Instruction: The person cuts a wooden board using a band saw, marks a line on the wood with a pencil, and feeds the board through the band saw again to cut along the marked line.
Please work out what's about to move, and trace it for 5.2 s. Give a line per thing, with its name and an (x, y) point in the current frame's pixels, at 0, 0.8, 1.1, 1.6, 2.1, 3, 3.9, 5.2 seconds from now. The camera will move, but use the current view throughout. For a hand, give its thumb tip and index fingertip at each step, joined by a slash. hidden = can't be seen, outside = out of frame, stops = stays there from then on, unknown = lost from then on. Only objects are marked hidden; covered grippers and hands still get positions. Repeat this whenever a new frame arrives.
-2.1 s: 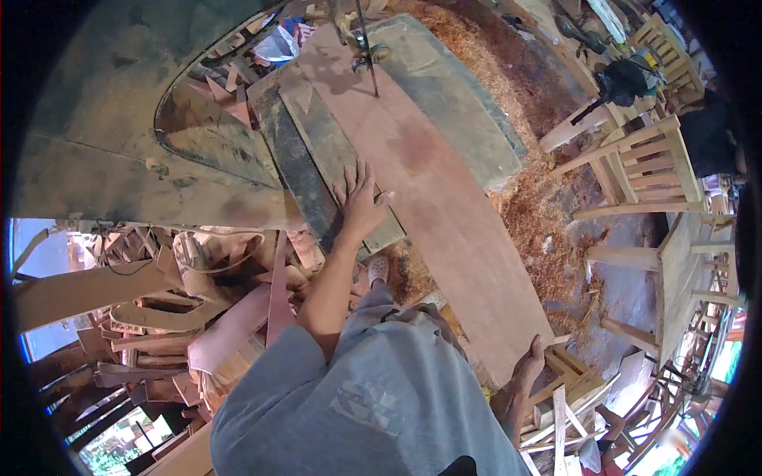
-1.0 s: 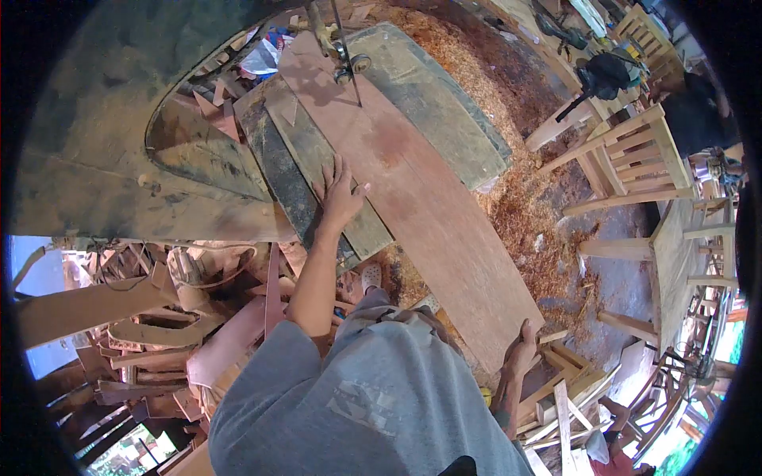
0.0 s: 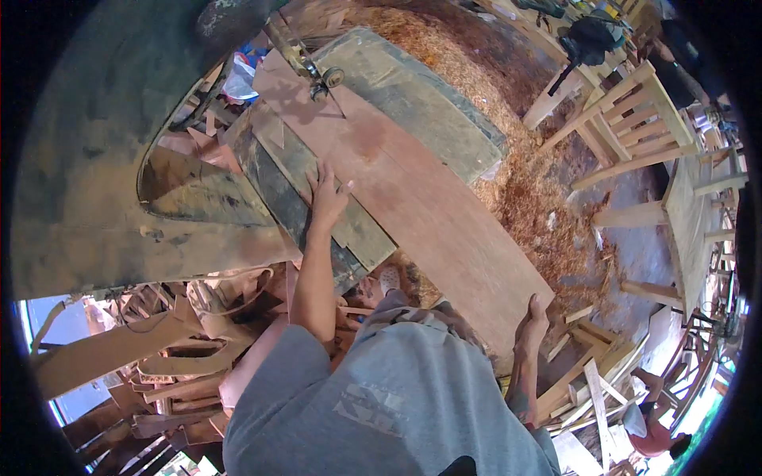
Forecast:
long reddish plywood board: (407, 193) (402, 190) (399, 189) (397, 183) (395, 179) (384, 170) (400, 178) (381, 166)
left hand: (351, 185)/(327, 162) (342, 176)/(318, 155) (339, 172)/(314, 152) (333, 165)/(309, 144) (327, 159)/(303, 140) (317, 150)/(295, 130) (414, 251)/(386, 235) (398, 261)/(383, 250)
right hand: (538, 297)/(531, 292) (530, 289)/(520, 287) (528, 285)/(517, 288) (522, 278)/(512, 276) (520, 271)/(511, 266) (507, 256)/(496, 252) (501, 227)/(500, 228) (481, 221)/(486, 237)

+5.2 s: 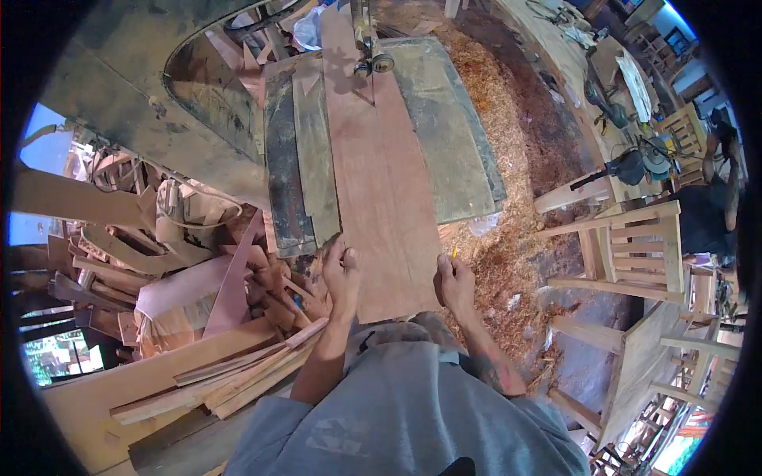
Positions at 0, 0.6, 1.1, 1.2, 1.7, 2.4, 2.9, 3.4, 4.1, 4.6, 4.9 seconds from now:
long reddish plywood board: (379, 161) (379, 161) (374, 155) (374, 154) (372, 143) (372, 131) (370, 123) (367, 115) (363, 106) (363, 102) (361, 99)
yellow pencil: (454, 252) (456, 248) (452, 240) (453, 237) (459, 223) (451, 201) (447, 191) (440, 180) (433, 166) (429, 152) (427, 144)
left hand: (349, 253)/(341, 236) (349, 248)/(342, 233) (346, 240)/(339, 227) (346, 239)/(340, 226) (344, 228)/(340, 214) (347, 213)/(343, 205) (352, 208)/(342, 190) (347, 196)/(339, 176) (347, 186)/(336, 167) (341, 172)/(333, 155) (341, 162)/(334, 146)
right hand: (443, 256)/(440, 274) (445, 253)/(440, 267) (441, 244)/(438, 261) (442, 242)/(439, 259) (439, 229)/(438, 243) (437, 216)/(442, 213) (434, 205)/(438, 200) (429, 194)/(432, 188) (427, 182)/(430, 176) (425, 167)/(428, 165) (424, 157)/(425, 158)

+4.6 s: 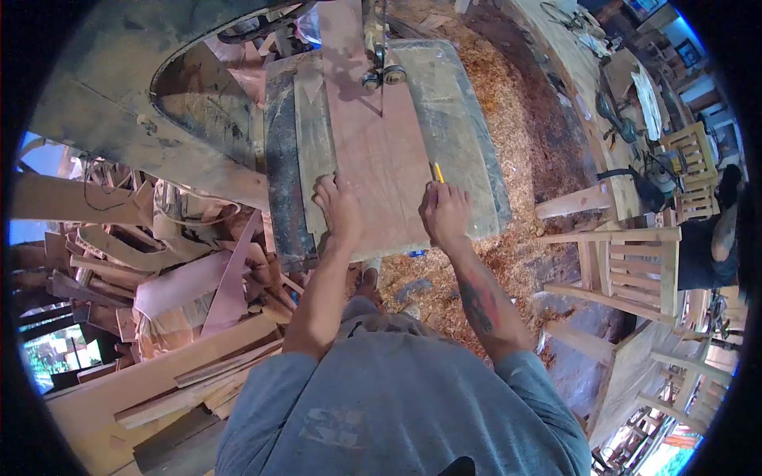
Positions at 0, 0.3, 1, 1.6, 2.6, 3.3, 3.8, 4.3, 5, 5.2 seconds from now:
long reddish plywood board: (370, 115) (369, 111) (365, 104) (364, 101) (359, 93) (360, 87) (361, 83) (361, 82) (359, 80) (354, 81)
yellow pencil: (438, 174) (436, 164) (431, 142) (427, 130) (422, 112) (420, 105) (417, 95) (415, 88) (412, 77) (410, 75)
left hand: (345, 189)/(337, 171) (345, 177)/(339, 161) (339, 159)/(335, 144) (340, 147)/(333, 132) (339, 130)/(330, 114) (339, 124)/(331, 110) (335, 107)/(330, 105) (337, 101)/(333, 94) (337, 92)/(331, 83) (340, 95)/(333, 84)
right hand: (433, 189)/(436, 187) (432, 179)/(433, 179) (426, 158)/(427, 158) (422, 144)/(424, 145) (417, 125)/(418, 126) (416, 119)/(417, 117) (413, 110)/(415, 110) (411, 102)/(414, 101) (408, 96)/(410, 90) (407, 90)/(411, 88)

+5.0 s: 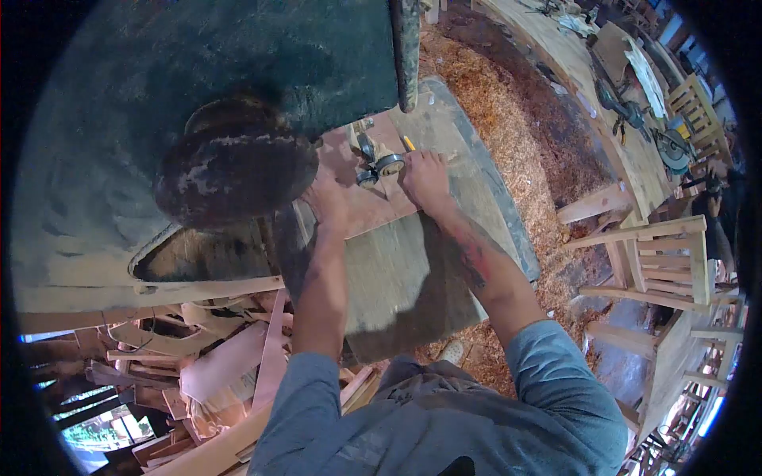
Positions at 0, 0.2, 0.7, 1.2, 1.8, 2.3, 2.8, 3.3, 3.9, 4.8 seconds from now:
long reddish plywood board: (351, 161) (347, 163) (354, 183) (383, 130) (374, 107) (384, 116) (492, 199) (495, 333) (431, 352) (477, 376)
tapered plywood offcut: hidden hidden hidden (320, 164) (310, 232) (307, 253) (300, 290) (317, 307) stops
yellow pencil: (408, 144) (406, 141) (408, 133) (410, 126) (416, 124) hidden hidden hidden (566, 285) hidden
left hand: (332, 179)/(322, 170) (335, 180)/(324, 170) (335, 166)/(324, 161) (316, 191)/(306, 180) (313, 297)/(300, 288) (334, 333)/(298, 325) (321, 369)/(296, 371) (468, 432)/(449, 400) (339, 463)/(327, 452) (278, 441)/(275, 432)
right hand: (410, 168)/(410, 160) (407, 161)/(410, 157) (403, 147)/(406, 146) (404, 148)/(413, 141) (397, 153)/(402, 152) (408, 145)/(416, 146) (523, 292)/(528, 303) (484, 407)/(484, 412) (546, 286)/(541, 280) (595, 264)/(595, 254)

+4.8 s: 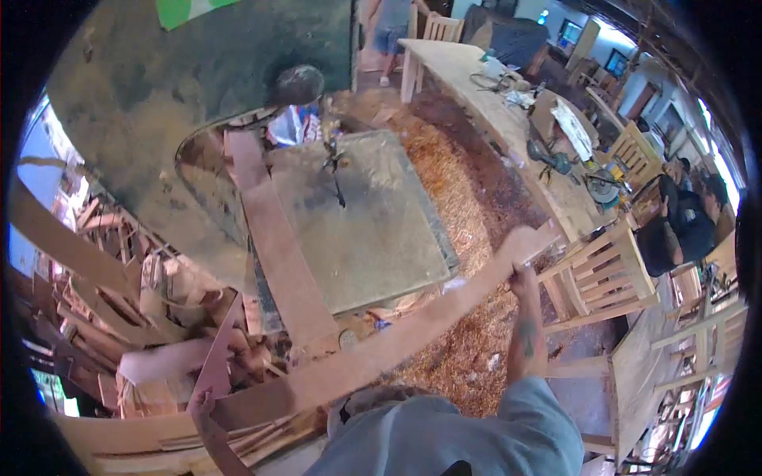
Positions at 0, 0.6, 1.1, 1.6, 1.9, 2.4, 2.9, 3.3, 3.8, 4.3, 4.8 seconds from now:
long reddish plywood board: (405, 337) (426, 335) (395, 328) (372, 332) (364, 317) (365, 310) (366, 304) (364, 298) (359, 291) (356, 283) (352, 273)
left hand: (205, 394)/(205, 387) (301, 250)/(270, 242) (406, 354)/(378, 332) (346, 312)/(322, 293) (348, 300)/(329, 276) (350, 292)/(331, 269) (350, 287)/(333, 265) (346, 283)/(331, 262) (343, 276)/(330, 256) (341, 269)/(328, 248) (339, 265)/(327, 244)
right hand: (514, 261)/(513, 254) (562, 403)/(557, 401) (469, 445)/(476, 426) (458, 430)/(450, 421) (421, 430)/(421, 418) (417, 424)/(418, 412) (418, 418)/(419, 405) (414, 416)/(412, 403) (408, 411)/(408, 397) (404, 403)/(405, 390) (399, 398)/(400, 384)

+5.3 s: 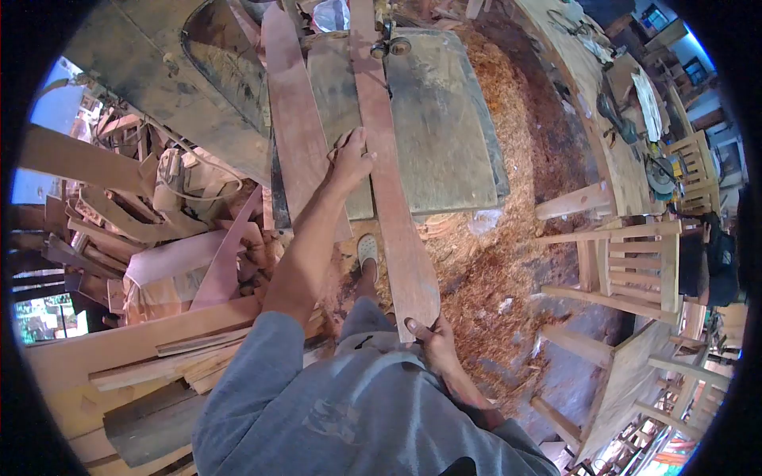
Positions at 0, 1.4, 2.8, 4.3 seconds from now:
long reddish plywood board: (385, 167) (385, 148) (385, 144) (381, 142)
left hand: (372, 155)/(361, 129) (373, 142)/(359, 115) (378, 175)/(365, 142) (374, 179)/(364, 147)
right hand: (409, 322)/(414, 305) (414, 298)/(419, 286) (410, 275)/(417, 262) (407, 275)/(413, 269)

